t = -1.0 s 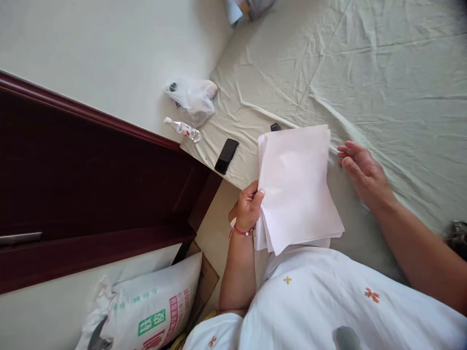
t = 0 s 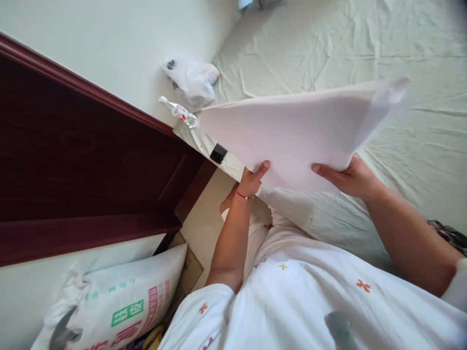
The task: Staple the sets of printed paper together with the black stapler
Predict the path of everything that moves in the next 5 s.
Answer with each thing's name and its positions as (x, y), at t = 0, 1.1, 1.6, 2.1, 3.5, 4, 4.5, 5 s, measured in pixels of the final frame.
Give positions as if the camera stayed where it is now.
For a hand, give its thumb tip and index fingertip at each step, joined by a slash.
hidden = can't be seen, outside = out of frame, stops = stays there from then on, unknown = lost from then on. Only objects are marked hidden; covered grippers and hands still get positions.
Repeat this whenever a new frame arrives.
stack of printed white paper: (299, 134) (306, 195) (305, 197) (306, 197) (309, 193) (313, 195) stops
left hand: (268, 165)/(267, 156) (282, 158)/(282, 145) (281, 154)/(278, 145) (279, 147)/(280, 141) (284, 172)/(287, 176) (284, 168)/(291, 176) (286, 168)/(288, 180) (287, 170)/(286, 185)
right hand: (312, 172)/(313, 170) (318, 138)/(312, 129) (302, 145)/(298, 148) (292, 145)/(291, 152) (285, 141)/(288, 149) (279, 147)/(279, 153) (278, 146)/(275, 151) (282, 149)/(277, 151)

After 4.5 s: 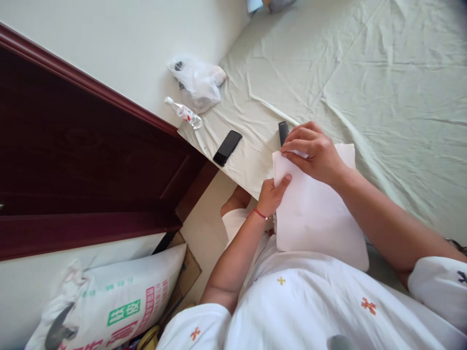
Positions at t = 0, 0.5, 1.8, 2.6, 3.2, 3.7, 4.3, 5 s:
stack of printed white paper: (318, 204) (319, 204) (326, 205) (325, 205) (326, 203) stops
left hand: (291, 174)/(292, 186) (292, 176)/(290, 191) (298, 181)/(287, 196) (293, 176)/(285, 193) (292, 176)/(283, 192) (285, 176)/(283, 192) stops
right hand: (284, 152)/(280, 157) (288, 155)/(282, 157) (294, 158)/(296, 163) (294, 157)/(294, 161) (294, 156)/(293, 159) (300, 154)/(296, 158) (300, 155)/(303, 161) (300, 152)/(299, 156)

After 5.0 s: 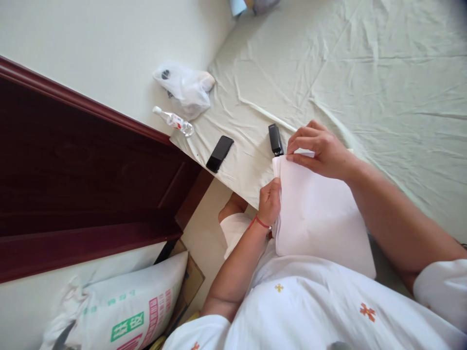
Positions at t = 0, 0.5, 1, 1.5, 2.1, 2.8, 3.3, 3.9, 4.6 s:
left hand: (277, 178)/(280, 195) (277, 178)/(277, 196) (276, 179)/(275, 195) (276, 179)/(276, 196) (279, 180)/(279, 198) (278, 182)/(291, 188) (284, 183)/(290, 185) (286, 182)/(292, 184) (271, 180)/(275, 187)
right hand: (287, 157)/(288, 161) (290, 157)/(291, 160) (290, 155)/(288, 156) (289, 157)/(287, 162) (288, 159)/(285, 161) (287, 161)/(288, 164) (284, 162)/(285, 166) (285, 158)/(276, 160) (286, 162)/(288, 165)

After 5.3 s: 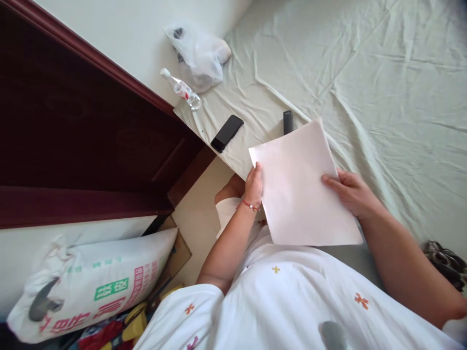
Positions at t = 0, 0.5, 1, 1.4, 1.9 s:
stack of printed white paper: (303, 188) (315, 193) (321, 196) (326, 198) (326, 192)
left hand: (258, 160)/(262, 159) (278, 165)/(279, 169) (286, 150)/(285, 148) (281, 149)/(282, 147) (282, 150)/(279, 145)
right hand: (320, 177)/(313, 174) (330, 173)/(327, 178) (337, 173)/(328, 178) (343, 173)/(339, 180) (345, 169)/(339, 176)

